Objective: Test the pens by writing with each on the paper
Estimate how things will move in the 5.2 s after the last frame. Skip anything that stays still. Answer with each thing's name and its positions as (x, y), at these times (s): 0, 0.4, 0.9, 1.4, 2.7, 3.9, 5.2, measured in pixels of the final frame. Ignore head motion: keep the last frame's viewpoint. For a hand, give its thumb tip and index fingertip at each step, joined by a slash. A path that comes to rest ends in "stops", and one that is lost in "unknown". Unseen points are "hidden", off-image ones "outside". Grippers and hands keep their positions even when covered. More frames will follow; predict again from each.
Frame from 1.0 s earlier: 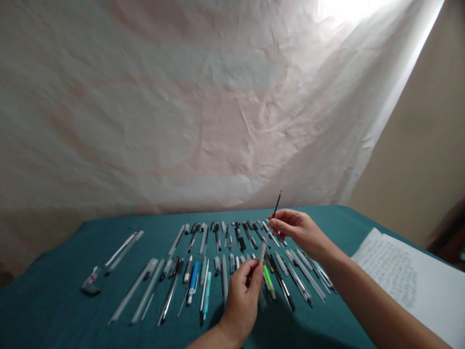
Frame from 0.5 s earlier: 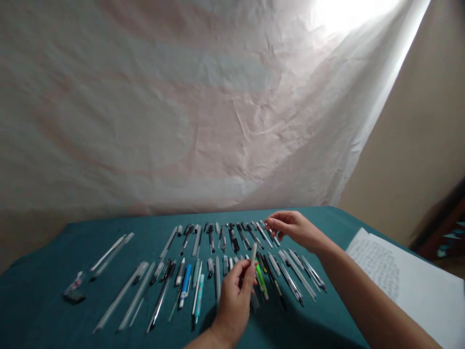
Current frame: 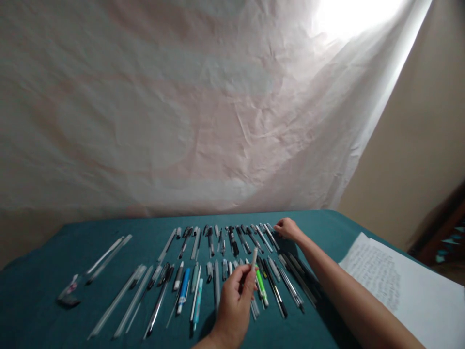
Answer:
white pen: (254, 263) (253, 264) (255, 265) (255, 265) (250, 262) (250, 266) (330, 234)
left hand: (254, 274)/(257, 271) (254, 275)/(258, 272) (256, 275)/(259, 272) (257, 276)/(260, 274) (250, 272)/(255, 268) (251, 273)/(254, 270) (261, 278)/(268, 279)
right hand: (274, 229)/(276, 232) (277, 236)/(278, 239) (282, 232)/(280, 235) (262, 238)/(258, 238) (257, 245)/(246, 248) (254, 247)/(246, 249) (330, 241)/(324, 243)

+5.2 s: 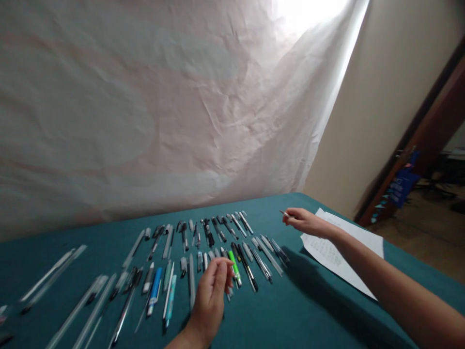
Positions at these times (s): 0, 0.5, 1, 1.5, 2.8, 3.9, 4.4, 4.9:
white pen: (290, 215) (302, 219) (277, 216) (316, 234) (342, 230) (342, 231) (345, 230) (284, 230)
handwritten paper sheets: (346, 252) (341, 255) (311, 254) stops
left hand: (226, 266)/(234, 265) (232, 270)/(240, 272) (288, 329)/(300, 305) (322, 347)/(316, 302) unknown
right hand: (289, 221)/(285, 223) (301, 226)/(298, 228) (276, 222)/(271, 216) (316, 223)/(307, 216) (327, 233)/(330, 237) (328, 234)/(330, 237) (329, 230)/(330, 234) (278, 229)/(271, 224)

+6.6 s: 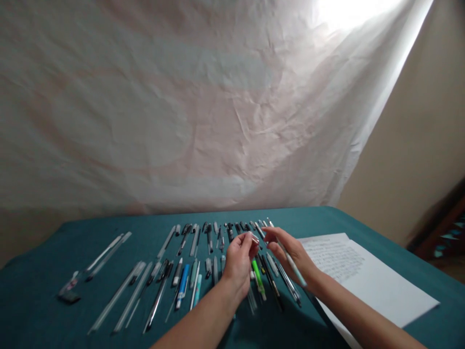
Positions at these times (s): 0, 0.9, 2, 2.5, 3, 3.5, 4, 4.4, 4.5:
white pen: (294, 267) (297, 270) (269, 252) (282, 218) (282, 222) stops
clear pen cap: (254, 238) (258, 242) (254, 240) (275, 213) stops
left hand: (252, 234)/(254, 237) (250, 234)/(253, 238) (251, 232)/(247, 231) (316, 340)/(323, 319) (307, 335)/(320, 324) (312, 340)/(325, 332) (312, 335)/(326, 329) (311, 326)/(324, 324) (310, 324)/(323, 322)
right hand: (270, 248)/(264, 237) (272, 255)/(270, 255) (277, 254)/(279, 264) (285, 221)/(288, 223) (280, 216)/(288, 222) (313, 233)/(323, 248) (314, 238)/(316, 244) (308, 259)/(306, 253) (310, 257)/(305, 254)

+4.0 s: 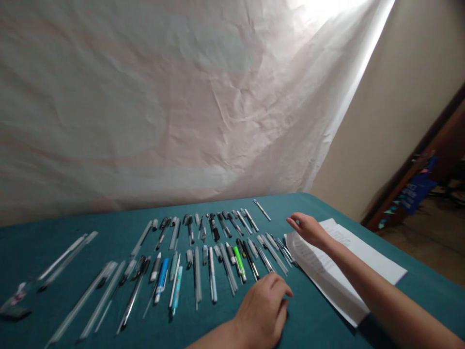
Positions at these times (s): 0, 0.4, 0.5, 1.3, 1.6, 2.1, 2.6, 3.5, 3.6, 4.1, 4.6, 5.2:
clear pen barrel: (288, 254) (288, 254) (288, 254) hidden hidden (293, 249) (270, 261) (281, 256) (281, 256) (282, 255) (277, 251) (277, 252)
black ink refill: hidden hidden hidden hidden hidden (281, 232) (265, 241) (290, 211) (290, 213) (288, 216) (275, 232) (273, 230)
left hand: (284, 307)/(295, 300) (283, 299)/(293, 295) (282, 298)/(293, 294) (280, 295)/(294, 292) (279, 289)/(291, 288) (281, 276)/(281, 270) (277, 268)/(268, 253) (279, 271)/(282, 265) (278, 271)/(281, 264) (280, 270)/(281, 264) (276, 266)/(278, 260) (277, 266)/(279, 262)
right hand: (288, 222)/(291, 228) (283, 241)/(281, 236) (284, 240)/(281, 237) (287, 252)/(289, 254) (286, 252)/(291, 256) (287, 245)/(289, 247) (272, 259)/(271, 259) (291, 223)/(286, 218) (289, 226)/(284, 222) (285, 231)/(284, 230) (282, 232)/(278, 230) (279, 241)/(272, 235)

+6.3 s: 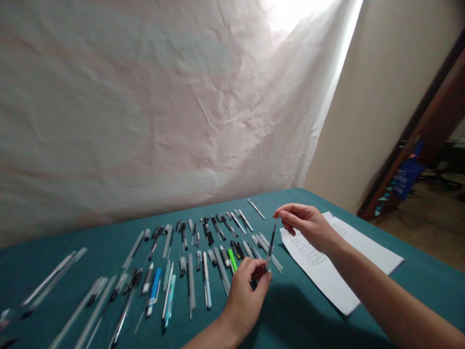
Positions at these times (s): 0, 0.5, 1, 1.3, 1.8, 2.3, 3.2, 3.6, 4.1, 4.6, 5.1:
clear pen barrel: (270, 257) (270, 258) (266, 256) (266, 257) (268, 257) (269, 256) (268, 257) (264, 256) (259, 255) (258, 250) (259, 250)
black ink refill: (273, 236) (274, 237) (267, 234) (268, 234) (270, 234) (271, 235) (275, 241) (269, 243) (265, 244) (263, 238) (265, 239)
frosted pen grip section: hidden hidden hidden (271, 239) (274, 213) (285, 207) (281, 222) (275, 224) (273, 226) (269, 221) (270, 225)
left hand: (270, 274)/(272, 270) (271, 275)/(273, 270) (269, 272)/(271, 267) (268, 270)/(271, 267) (269, 272)/(271, 268) (270, 273)/(273, 268) (267, 269)/(273, 262) (263, 265)/(270, 256) (258, 264)/(264, 253) (255, 260)/(260, 251) (255, 261)/(261, 251)
right hand: (282, 214)/(276, 217) (278, 224)/(275, 227) (272, 229)/(272, 232) (269, 241)/(269, 239) (275, 222)/(275, 224) (283, 214)/(280, 214) (280, 230)/(280, 230) (274, 231)/(273, 234) (271, 234)/(271, 235) (276, 220)/(265, 215) (277, 218)/(272, 222)

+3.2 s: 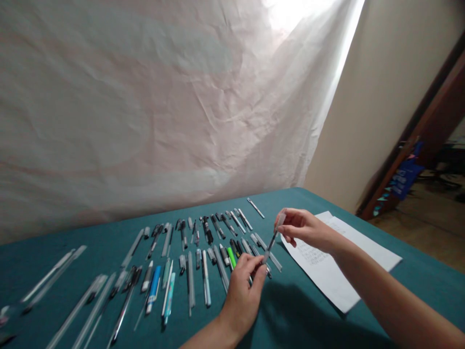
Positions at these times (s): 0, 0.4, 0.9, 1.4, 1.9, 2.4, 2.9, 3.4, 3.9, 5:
clear pen barrel: (267, 255) (262, 254) (258, 253) (256, 248) (258, 249) (256, 249) (258, 249) stops
black ink refill: (273, 239) (268, 242) (264, 242) (261, 236) stops
frosted pen grip section: (280, 221) (274, 222) (272, 225) (268, 220) (269, 224) (269, 222) (271, 221) (269, 222) (269, 224) (269, 227)
left hand: (266, 267)/(271, 260) (261, 263)/(268, 255) (256, 262)/(262, 252) (253, 258)/(259, 250) (254, 259)/(260, 249) (254, 259)/(259, 250) (254, 260)/(259, 250) (254, 259)/(260, 251) (255, 259)/(261, 251) (257, 262)/(262, 253)
right hand: (278, 229)/(278, 229) (272, 230)/(271, 232) (269, 232)/(269, 233) (275, 219)/(264, 214) (276, 217)/(271, 221) (276, 221)/(265, 214) (278, 213)/(270, 215) (278, 214)/(265, 214) (275, 216)/(266, 217) (274, 217)/(267, 219)

